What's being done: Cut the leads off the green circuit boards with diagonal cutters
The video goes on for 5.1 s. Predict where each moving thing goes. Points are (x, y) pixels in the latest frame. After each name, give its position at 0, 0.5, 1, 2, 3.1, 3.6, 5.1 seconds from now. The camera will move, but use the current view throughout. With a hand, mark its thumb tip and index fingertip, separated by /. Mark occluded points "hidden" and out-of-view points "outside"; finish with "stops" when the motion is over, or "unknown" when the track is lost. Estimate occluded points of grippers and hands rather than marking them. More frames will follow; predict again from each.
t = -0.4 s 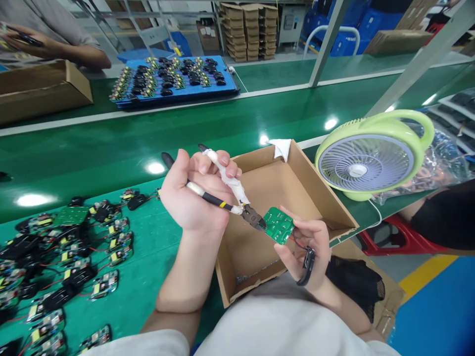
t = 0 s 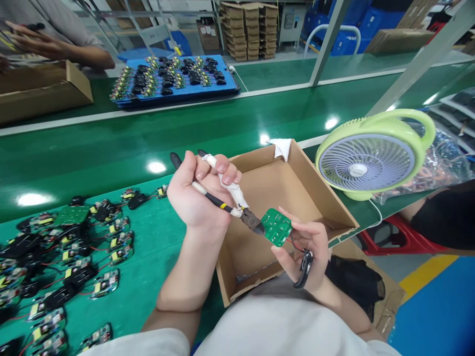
diagonal cutters with taped handles: (234, 205) (234, 201) (236, 201) (237, 204) (237, 201) (235, 205) (245, 205)
left hand: (185, 149)/(198, 181) (181, 149)/(198, 180) (186, 151)/(197, 179) (195, 152)/(201, 181) (181, 150)/(202, 177) (190, 155)/(198, 182) (197, 159)/(214, 183)
right hand: (274, 249)/(292, 230) (280, 246)/(297, 229) (279, 247)/(297, 229) (276, 251)/(298, 230) (281, 246)/(299, 228) (278, 255)/(302, 234) (271, 250)/(292, 229)

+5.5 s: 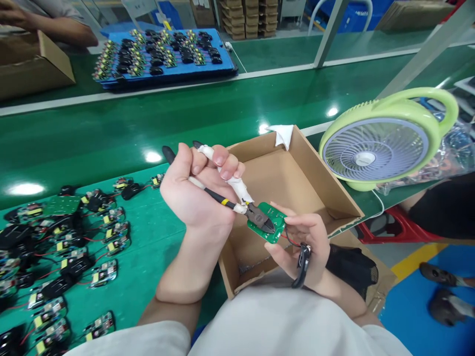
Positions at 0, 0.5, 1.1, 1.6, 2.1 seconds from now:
green circuit board with wired black cover: (268, 222) (278, 216) (281, 212) (276, 214) (273, 215)
left hand: (179, 141)/(195, 175) (157, 137)/(182, 170) (172, 139)/(209, 165) (183, 141)/(202, 174) (176, 143)/(192, 177)
right hand: (265, 250)/(285, 226) (275, 237)/(294, 220) (276, 233)/(297, 218) (269, 236)/(291, 219) (269, 234)/(286, 219)

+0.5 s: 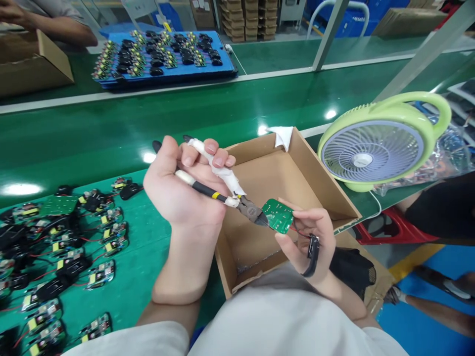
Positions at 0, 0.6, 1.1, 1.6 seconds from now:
diagonal cutters with taped handles: (231, 195) (240, 193) (240, 197) (237, 199)
left hand: (159, 136)/(183, 170) (173, 139)/(210, 165) (184, 141)/(203, 173) (178, 142)/(193, 176)

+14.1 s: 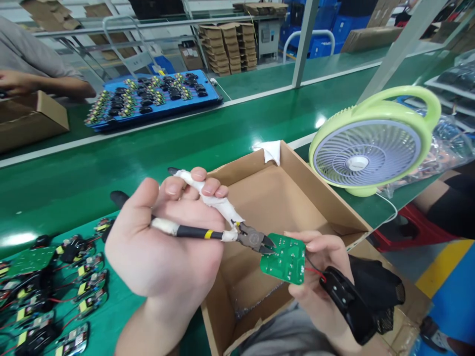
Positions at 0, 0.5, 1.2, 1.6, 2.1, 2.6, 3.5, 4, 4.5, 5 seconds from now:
diagonal cutters with taped handles: (225, 225) (229, 226) (228, 228) (231, 226) (232, 222) (233, 223) (236, 227) (238, 229) (237, 230) (230, 234)
green circuit board with wired black cover: (284, 258) (281, 260) (276, 263) (263, 266) (265, 279) (267, 290) (265, 299) (266, 304) (263, 304) (261, 306)
left hand: (154, 172)/(167, 200) (169, 174)/(181, 198) (166, 171)/(179, 202) (159, 173)/(178, 197) (176, 168)/(189, 190) (183, 167)/(194, 190) (202, 172)/(202, 193) (207, 171)/(207, 192) (206, 172)/(202, 196) (183, 170)/(192, 200)
right hand: (292, 285)/(310, 253) (286, 288)/(307, 252) (281, 293)/(299, 255) (277, 294)/(293, 244) (289, 281)/(280, 232) (295, 286)/(277, 240) (291, 295)/(276, 246) (298, 300)/(277, 250) (296, 304)/(273, 251) (293, 309)/(272, 252)

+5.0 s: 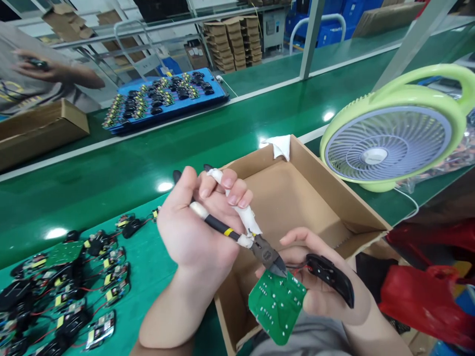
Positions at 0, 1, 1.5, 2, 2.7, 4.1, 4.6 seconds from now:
diagonal cutters with taped handles: (242, 230) (254, 238) (250, 239) (251, 231) (256, 233) (247, 230) (247, 228)
green circuit board with wired black cover: (277, 304) (269, 292) (263, 294) (272, 287) (270, 289) (271, 292) (270, 287)
left hand: (194, 167)/(204, 197) (213, 173)/(217, 201) (209, 172)/(211, 201) (206, 171)/(216, 193) (216, 171)/(221, 196) (196, 168)/(206, 193) (198, 168)/(208, 194)
right hand: (310, 308)/(285, 249) (296, 305)/(279, 244) (285, 312)/(274, 249) (288, 300)/(278, 247) (291, 303)/(278, 254) (299, 309)/(275, 256) (295, 300)/(286, 240)

